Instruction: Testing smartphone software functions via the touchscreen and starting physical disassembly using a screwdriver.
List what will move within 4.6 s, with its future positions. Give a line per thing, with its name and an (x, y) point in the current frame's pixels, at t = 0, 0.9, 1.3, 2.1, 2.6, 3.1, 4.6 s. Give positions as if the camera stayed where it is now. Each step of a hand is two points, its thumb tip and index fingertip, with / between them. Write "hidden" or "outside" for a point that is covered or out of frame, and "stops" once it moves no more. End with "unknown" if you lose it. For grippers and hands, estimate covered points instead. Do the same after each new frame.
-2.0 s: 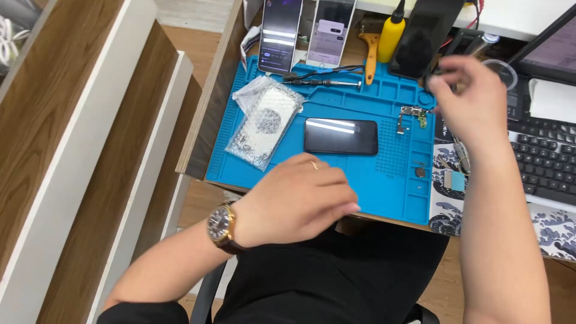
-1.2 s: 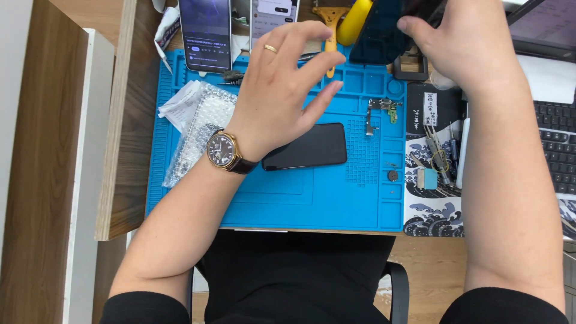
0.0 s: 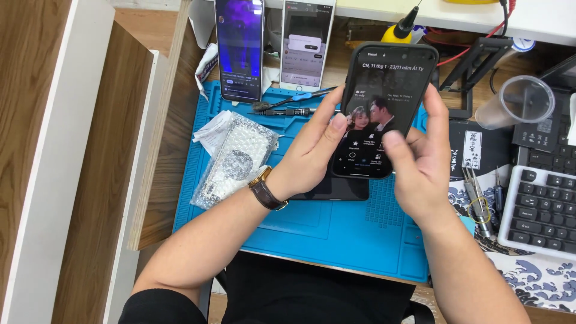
large smartphone in black case: (380, 111) (378, 104) (391, 114) (380, 112) (381, 111) (382, 111) (368, 107)
left hand: (342, 117)/(357, 82) (340, 108)/(354, 81) (357, 124)/(367, 91) (341, 119)/(357, 89) (340, 118)/(353, 90) (341, 118)/(354, 90) (326, 114)/(347, 85)
right hand: (391, 133)/(422, 85) (377, 151)/(420, 88) (358, 156)/(440, 79) (375, 152)/(432, 87) (410, 137)/(432, 96) (405, 137)/(431, 99) (381, 152)/(399, 120)

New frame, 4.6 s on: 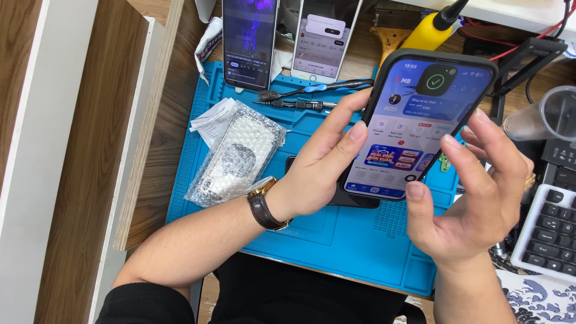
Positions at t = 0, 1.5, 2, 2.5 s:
large smartphone in black case: (413, 125) (409, 113) (408, 109) (414, 111)
left hand: (359, 128)/(385, 90) (356, 116)/(370, 80) (352, 115)/(363, 77) (352, 120)/(366, 82)
right hand: (419, 179)/(447, 142) (398, 192)/(414, 149) (405, 216)/(404, 172) (390, 205)/(399, 160)

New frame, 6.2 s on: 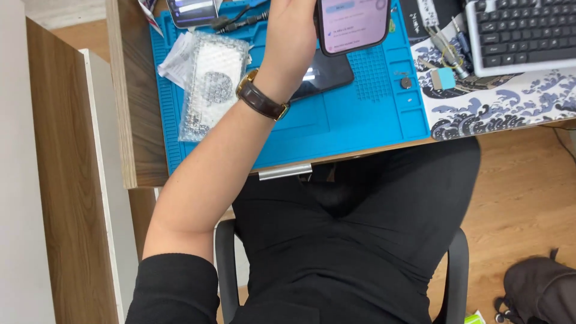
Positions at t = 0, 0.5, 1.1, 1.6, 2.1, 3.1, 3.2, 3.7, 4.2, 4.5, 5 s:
large smartphone in black case: (353, 11) outside outside outside outside outside outside outside outside stops

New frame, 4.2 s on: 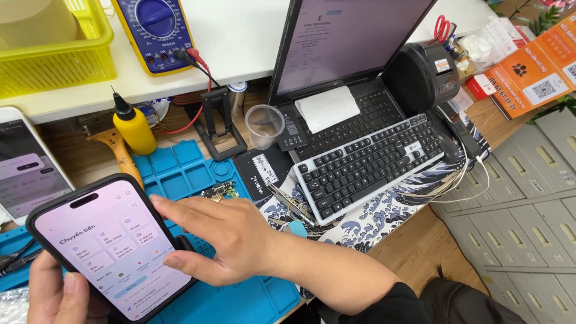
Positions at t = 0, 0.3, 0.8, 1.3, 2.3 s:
large smartphone in black case: (113, 249) (115, 247) (114, 242) (118, 240) (97, 249)
left hand: (78, 272)/(77, 236) (81, 271)/(76, 236) (80, 271)/(74, 228) (78, 274)/(70, 225) (23, 297)/(55, 236)
right hand: (166, 257)/(158, 198) (170, 255)/(163, 199) (171, 255)/(165, 199) (173, 254)/(167, 198) (151, 259)/(145, 210)

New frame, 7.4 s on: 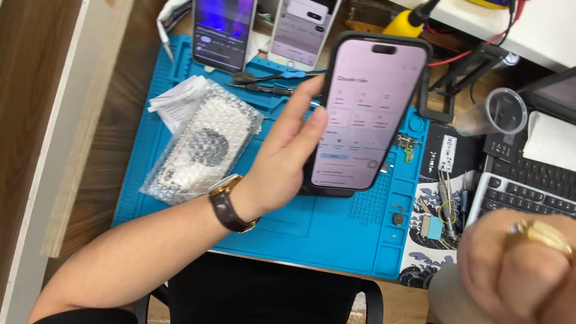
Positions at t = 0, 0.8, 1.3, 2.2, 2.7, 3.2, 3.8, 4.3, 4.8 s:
large smartphone in black case: (367, 112) (378, 100) (383, 119) (378, 121) (369, 112) (371, 111) (367, 107) (368, 111) (371, 113)
left hand: (319, 113)/(329, 76) (336, 105)/(343, 78) (343, 120)/(355, 86) (333, 122)/(352, 89) (322, 116)/(344, 83) (325, 115)/(345, 82) (322, 112)/(342, 80) (324, 118)/(345, 86) (339, 125)/(349, 89)
right hand: (533, 308)/(551, 313) (445, 158)/(437, 161) (440, 163)/(429, 169) (400, 173)/(419, 137) (373, 189)/(376, 154) (362, 208)/(354, 169) (369, 204)/(358, 173) (374, 194)/(372, 154) (375, 191)/(373, 152)

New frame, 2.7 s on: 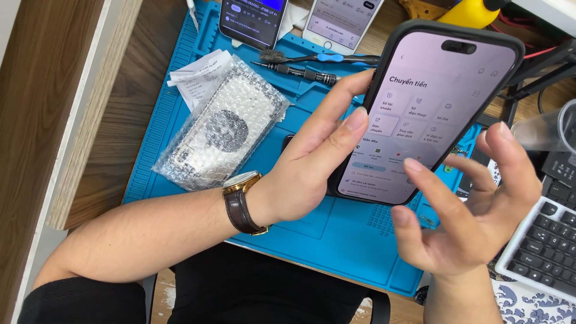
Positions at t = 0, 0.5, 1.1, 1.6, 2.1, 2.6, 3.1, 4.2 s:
left hand: (359, 114)/(392, 73) (363, 113)/(394, 72) (360, 108)/(390, 69) (360, 116)/(392, 77) (378, 126)/(397, 81) (378, 129)/(392, 77) (373, 121)/(396, 78) (371, 119)/(400, 87)
right hand: (405, 207)/(415, 165) (387, 226)/(385, 179) (397, 224)/(389, 184) (405, 213)/(409, 164) (406, 209)/(411, 161) (407, 204)/(426, 149) (410, 209)/(411, 167) (412, 207)/(403, 173)

